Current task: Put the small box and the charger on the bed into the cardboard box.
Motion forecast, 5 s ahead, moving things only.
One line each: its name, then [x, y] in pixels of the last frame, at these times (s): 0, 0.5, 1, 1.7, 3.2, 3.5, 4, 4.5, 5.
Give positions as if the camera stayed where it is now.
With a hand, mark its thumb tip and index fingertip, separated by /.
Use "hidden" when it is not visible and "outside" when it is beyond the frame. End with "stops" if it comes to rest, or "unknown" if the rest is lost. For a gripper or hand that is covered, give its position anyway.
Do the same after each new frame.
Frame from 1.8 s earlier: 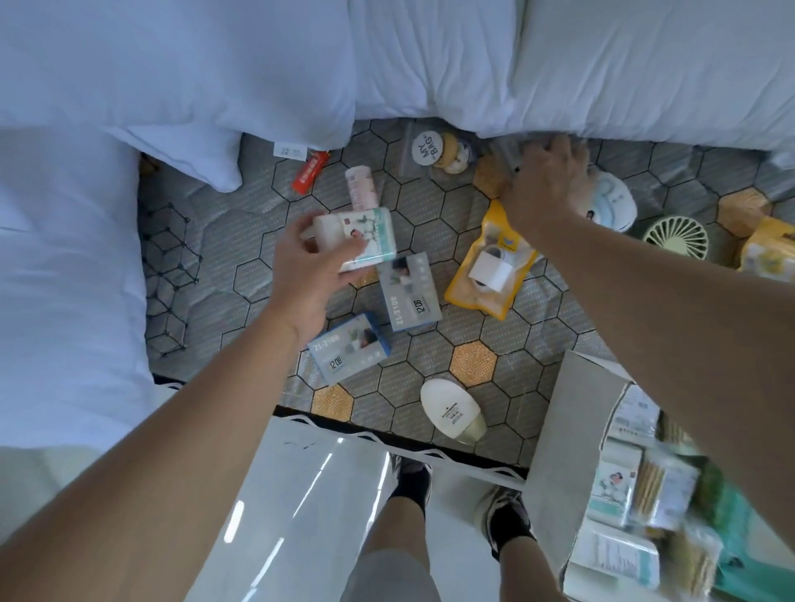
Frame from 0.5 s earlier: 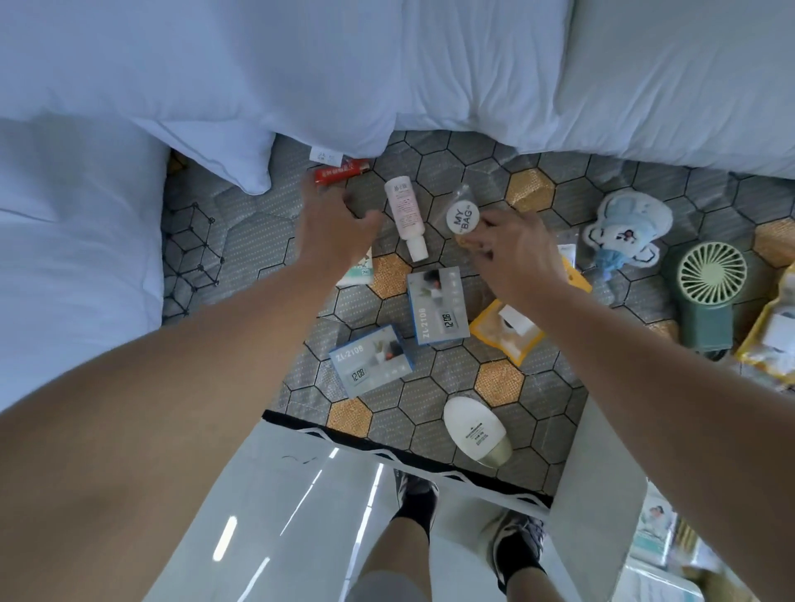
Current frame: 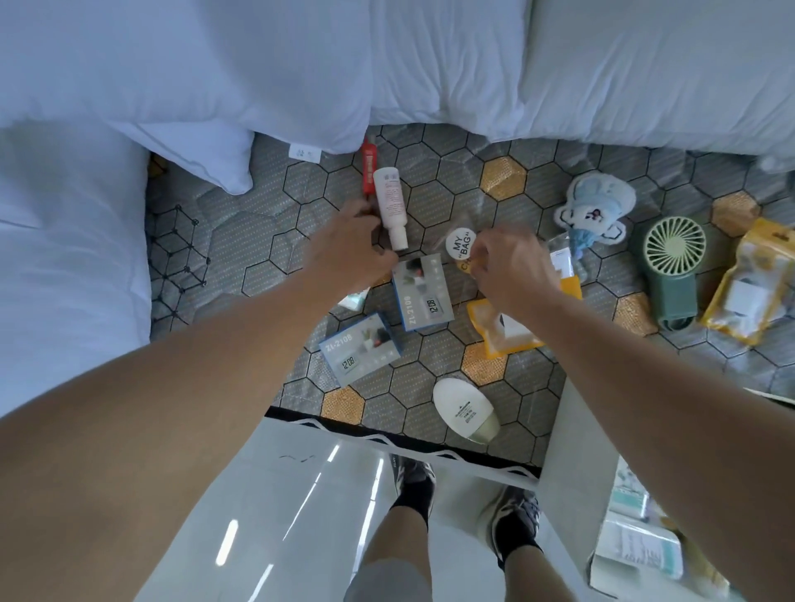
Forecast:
small white and teal plastic box: [354, 298] [363, 290] [358, 297] [633, 416] [714, 420] stops
yellow charger packet: [515, 323] [515, 323] [515, 323] [515, 323] [515, 323] [556, 302] [542, 301] [764, 387] [783, 495]
yellow charger packet: [752, 282] [752, 282] [752, 282] [752, 282] [752, 282] [752, 282] [765, 278] outside outside
gray and blue digital clock box: [422, 292] [411, 287] [433, 325] [421, 320] stops
left hand: [393, 249]/[383, 237] [375, 281]/[365, 264] [359, 290]/[352, 267] [663, 437]/[651, 378] [622, 373]/[611, 372] [584, 347]/[545, 311] [575, 311]/[561, 298] [778, 416]/[738, 367] [747, 489]/[714, 471]
right hand: [483, 263]/[479, 257] [406, 322]/[418, 256] [440, 324]/[468, 332] [671, 445]/[663, 420] [745, 454]/[728, 454] outside/[780, 415] [747, 292]/[759, 300] outside outside

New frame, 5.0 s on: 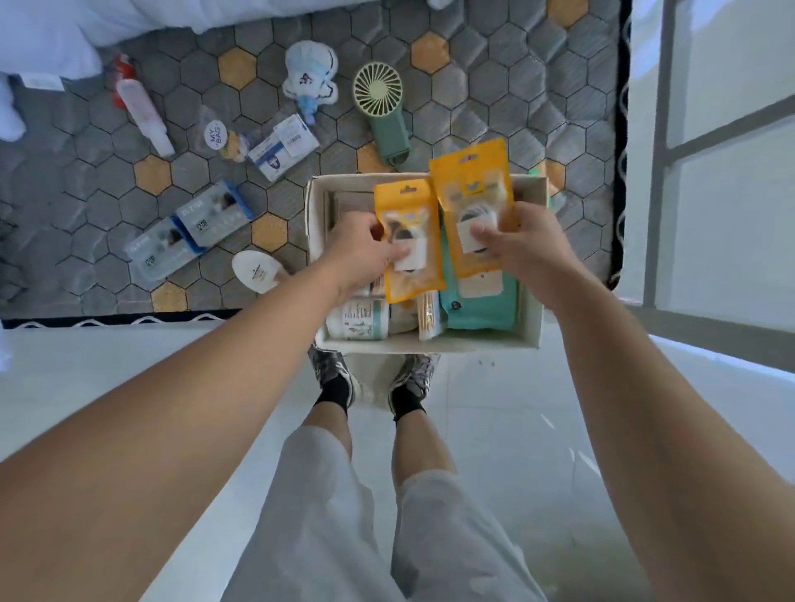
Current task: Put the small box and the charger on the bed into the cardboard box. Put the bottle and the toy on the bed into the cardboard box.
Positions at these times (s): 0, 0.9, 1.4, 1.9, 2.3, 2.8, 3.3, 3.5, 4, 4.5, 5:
yellow charger packet: [409, 240] [454, 240] [446, 242] stops
yellow charger packet: [476, 209] [499, 245] [514, 224] stops
clear packet with white and blue nail label: [283, 148] [283, 148] [283, 148] [283, 148] [269, 159] [282, 136] [243, 116] [237, 121] [204, 114] [192, 97] [181, 118]
white oval bottle with gold cap: [260, 272] [260, 272] [260, 272] [277, 239] [261, 239] [256, 231] [242, 233] [217, 222] [177, 183] [147, 181] [142, 199]
left hand: [408, 250]/[397, 248] [437, 239]/[433, 241] [238, 227]/[235, 226] [278, 229]/[264, 231] [263, 227]/[256, 231] [255, 219]/[252, 226] [229, 230]/[253, 219] [206, 175]/[225, 198] [184, 122]/[193, 137] [171, 120]/[174, 113] [149, 131]/[155, 126]
right hand: [472, 227]/[480, 228] [470, 295]/[470, 265] [386, 232]/[385, 224] [301, 141]/[301, 143] [282, 159]/[270, 129] [265, 138]/[275, 135] [226, 111]/[235, 111] [216, 109]/[227, 108] [221, 136]/[207, 120] [189, 80]/[195, 74] [201, 87]/[197, 97]

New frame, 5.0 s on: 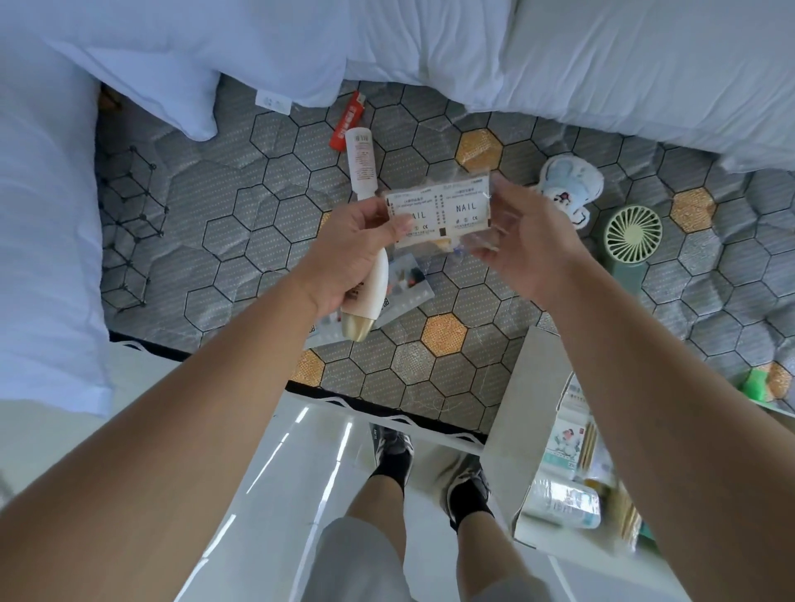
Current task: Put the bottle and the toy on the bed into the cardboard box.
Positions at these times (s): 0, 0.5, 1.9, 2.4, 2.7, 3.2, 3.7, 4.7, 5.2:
clear packet with white and blue nail label: [439, 211] [391, 241] [573, 447] [636, 499] [667, 510] [744, 536] [718, 561] [728, 581] [728, 581]
MY BAG trinket packet: [441, 225] [446, 230] [701, 395] [669, 438] [729, 445] [744, 445] stops
white oval bottle with gold cap: [365, 293] [332, 313] [455, 511] [506, 536] [529, 539] [589, 541] [584, 533] [608, 458] [612, 465]
left hand: [409, 223]/[419, 221] [365, 245]/[376, 242] [521, 433]/[521, 430] [578, 476]/[579, 466] [602, 480]/[609, 476] [689, 513]/[685, 507] [698, 509]/[631, 514] [616, 440]/[614, 412] [333, 360]/[295, 311]
right hand: [483, 192]/[470, 197] [439, 247]/[448, 250] [673, 447]/[693, 429] [688, 490]/[704, 469] [758, 487]/[765, 470] [731, 519]/[732, 501] [721, 533]/[765, 520] [619, 478]/[629, 433] [527, 406]/[528, 370]

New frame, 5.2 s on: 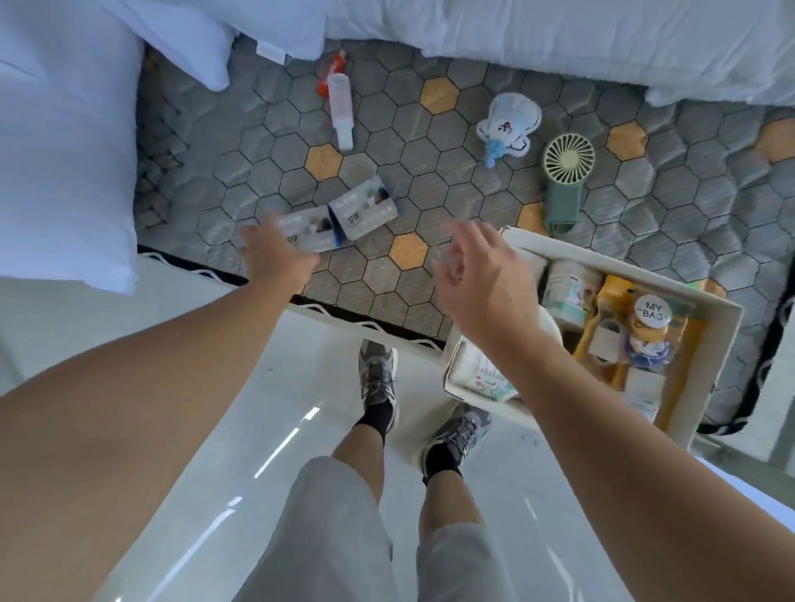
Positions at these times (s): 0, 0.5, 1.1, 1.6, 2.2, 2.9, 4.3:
gray and blue digital clock box: [307, 231] [313, 230] [353, 201] [529, 286] [517, 276] stops
gray and blue digital clock box: [363, 207] [352, 216] [408, 210] [595, 298] [566, 291] stops
slim white and pink bottle: [340, 110] [340, 110] [340, 110] [340, 110] [340, 110] [340, 110] [358, 141]
left hand: [312, 262]/[283, 220] [332, 259]/[301, 238] [388, 213]/[374, 211] [515, 291]/[510, 262] [528, 313]/[508, 275] [466, 204]/[471, 207] [366, 151]/[356, 131]
right hand: [447, 258]/[448, 229] [366, 237]/[356, 189] [385, 197]/[418, 203] [604, 295]/[596, 290] [559, 319]/[581, 293] [596, 264]/[599, 272] [485, 137]/[522, 131]

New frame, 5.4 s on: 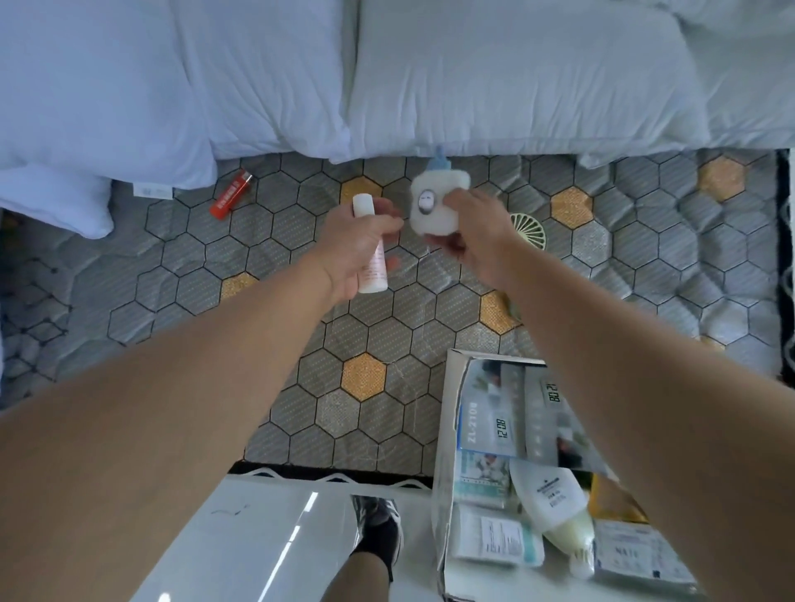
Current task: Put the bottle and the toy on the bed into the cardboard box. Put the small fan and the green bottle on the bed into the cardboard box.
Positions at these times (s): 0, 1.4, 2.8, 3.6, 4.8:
slim white and pink bottle: [369, 243] [624, 510] [507, 478] stops
blue and white plush toy: [439, 199] [676, 493] [665, 500] stops
small green handheld fan: [525, 236] [525, 236] [525, 236] [523, 256] [563, 373]
bright green bottle: [766, 477] [766, 477] [766, 477] [766, 477] outside
left hand: [405, 225]/[396, 214] [654, 481]/[656, 457] [562, 340]/[553, 334] [545, 280]/[519, 272] [555, 415]/[551, 403]
right hand: [445, 201]/[443, 200] [680, 499]/[691, 491] [728, 433]/[707, 442] outside/[789, 389] outside/[568, 536]

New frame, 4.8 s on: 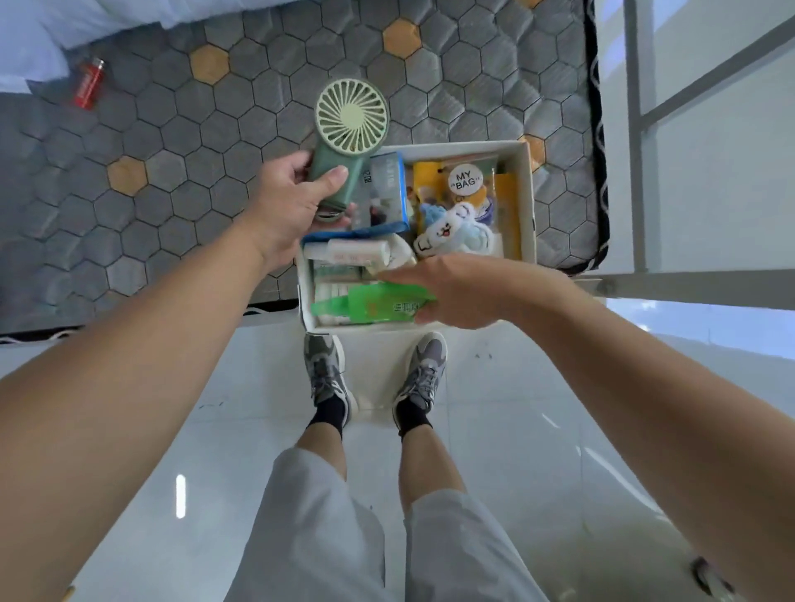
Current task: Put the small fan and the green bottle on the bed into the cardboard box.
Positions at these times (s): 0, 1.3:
small green handheld fan: [344, 139] [431, 211]
bright green bottle: [376, 303] [410, 310]
left hand: [345, 174]/[344, 168] [394, 207]/[388, 224]
right hand: [418, 315]/[378, 266] [481, 190]/[487, 236]

